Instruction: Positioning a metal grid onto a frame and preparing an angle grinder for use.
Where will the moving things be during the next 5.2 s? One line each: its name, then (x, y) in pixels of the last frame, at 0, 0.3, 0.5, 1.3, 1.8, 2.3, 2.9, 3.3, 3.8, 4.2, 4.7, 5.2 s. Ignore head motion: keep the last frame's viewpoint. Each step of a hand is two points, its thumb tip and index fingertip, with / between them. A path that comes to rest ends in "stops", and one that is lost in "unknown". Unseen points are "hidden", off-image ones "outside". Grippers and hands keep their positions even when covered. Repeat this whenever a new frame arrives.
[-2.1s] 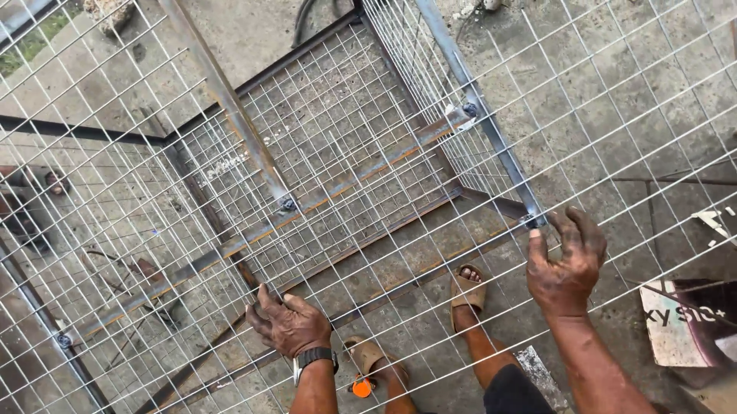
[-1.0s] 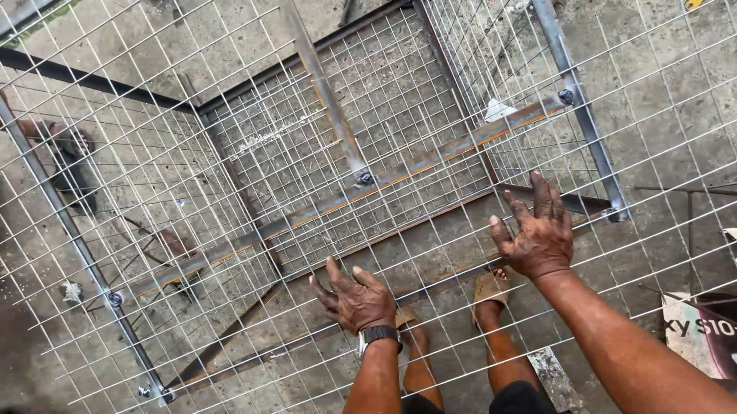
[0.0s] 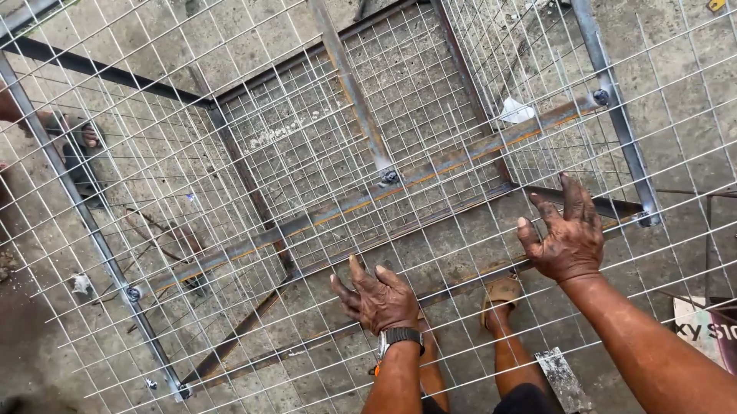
left hand: (380, 271)/(352, 257) (378, 271)/(351, 259) (378, 271)/(351, 258) (379, 270)/(352, 259) (349, 291)/(327, 285) (358, 299)/(340, 288) (355, 305)/(345, 297) (354, 306)/(344, 297) (353, 304)/(342, 293) (372, 267)/(341, 243) (378, 242)/(347, 216) (380, 241)/(347, 215)
right hand: (522, 220)/(532, 198) (523, 222)/(531, 195) (522, 222)/(531, 195) (521, 223)/(533, 204) (523, 220)/(556, 179) (526, 206)/(558, 174) (525, 205)/(558, 173) (524, 205)/(555, 174) (520, 205)/(551, 175) (520, 206)/(553, 175) stops

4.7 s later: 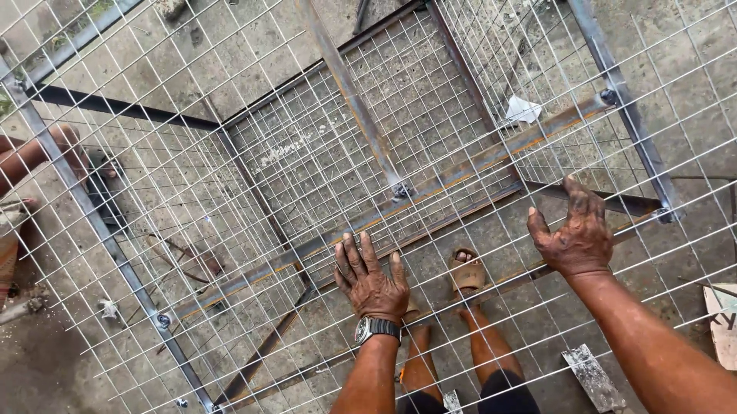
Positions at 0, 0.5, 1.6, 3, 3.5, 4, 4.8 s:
left hand: (395, 256)/(363, 233) (396, 255)/(363, 232) (397, 256)/(363, 232) (268, 283)/(240, 283) (229, 343)/(195, 352) stops

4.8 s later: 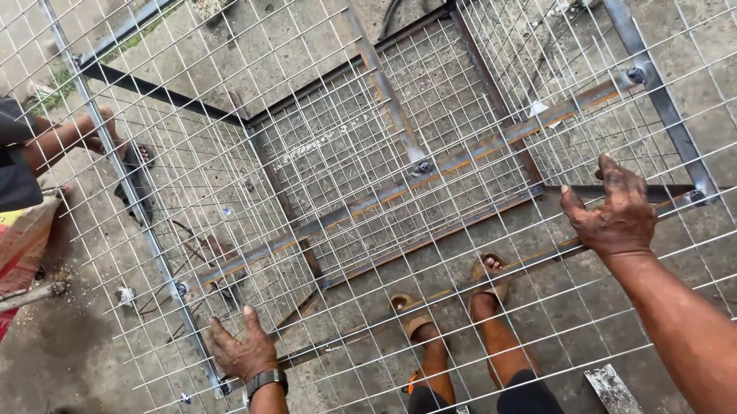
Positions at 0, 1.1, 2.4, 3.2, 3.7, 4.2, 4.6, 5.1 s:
left hand: (246, 309)/(208, 321) (457, 205)/(409, 168) (459, 198)/(417, 163) (460, 198)/(416, 163) (423, 252)/(390, 211) (298, 411)/(268, 382) outside outside
right hand: (568, 189)/(604, 158) (567, 189)/(605, 155) (570, 189)/(609, 156) (630, 389)/(672, 364) outside outside outside outside/(527, 412)

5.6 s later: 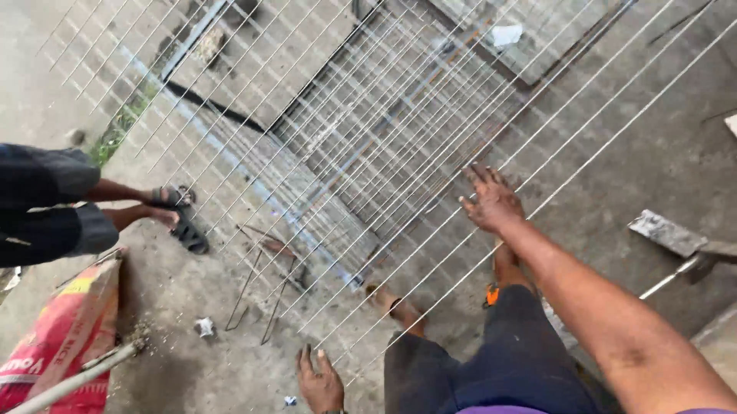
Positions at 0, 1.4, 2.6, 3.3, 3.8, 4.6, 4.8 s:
large wire mesh sheet: (420, 109) (416, 123) (445, 87) (471, 62) (466, 59) (458, 63) (452, 59)
left hand: (321, 352)/(307, 344) (355, 291)/(344, 284) (396, 290)/(377, 262) (409, 279)/(382, 264) (404, 264)/(376, 257) (380, 287)/(355, 282) (402, 269)/(373, 268)
right hand: (460, 198)/(465, 167) (444, 216)/(444, 185) (448, 212)/(444, 179) (545, 236)/(548, 206) (636, 329)/(649, 322) (677, 349)/(682, 340) (721, 317)/(725, 306)

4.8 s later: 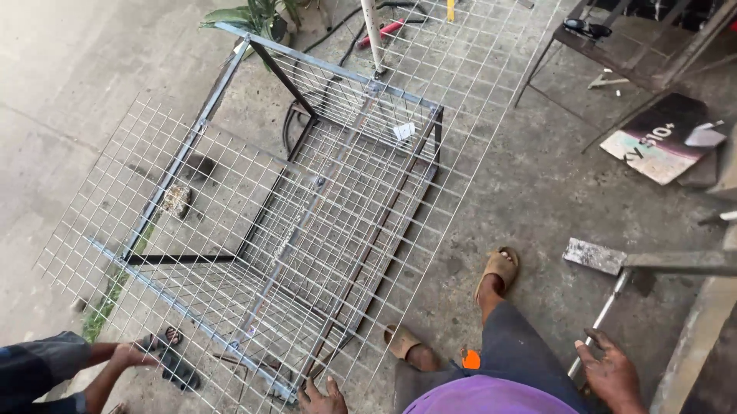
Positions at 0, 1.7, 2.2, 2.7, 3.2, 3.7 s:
large wire mesh sheet: (329, 189) (338, 180) (339, 182) (335, 183) (334, 181) (336, 169)
left hand: (329, 372)/(306, 378) (415, 201)/(391, 203) (410, 197)/(389, 207) (412, 235)/(388, 241) (418, 260)/(396, 263) (438, 204)/(429, 200)

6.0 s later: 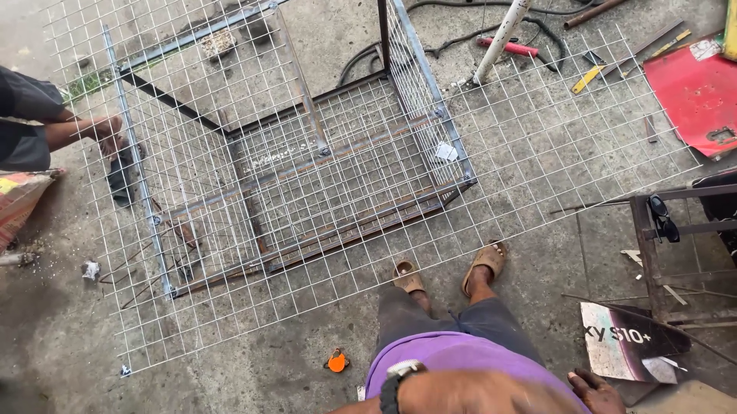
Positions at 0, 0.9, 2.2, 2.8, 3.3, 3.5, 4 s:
left hand: outside (365, 332)/(366, 343) (363, 323)/(366, 326) (368, 311)/(369, 319) stops
right hand: (569, 375)/(571, 368) (565, 355)/(570, 350) (563, 369)/(568, 365) stops

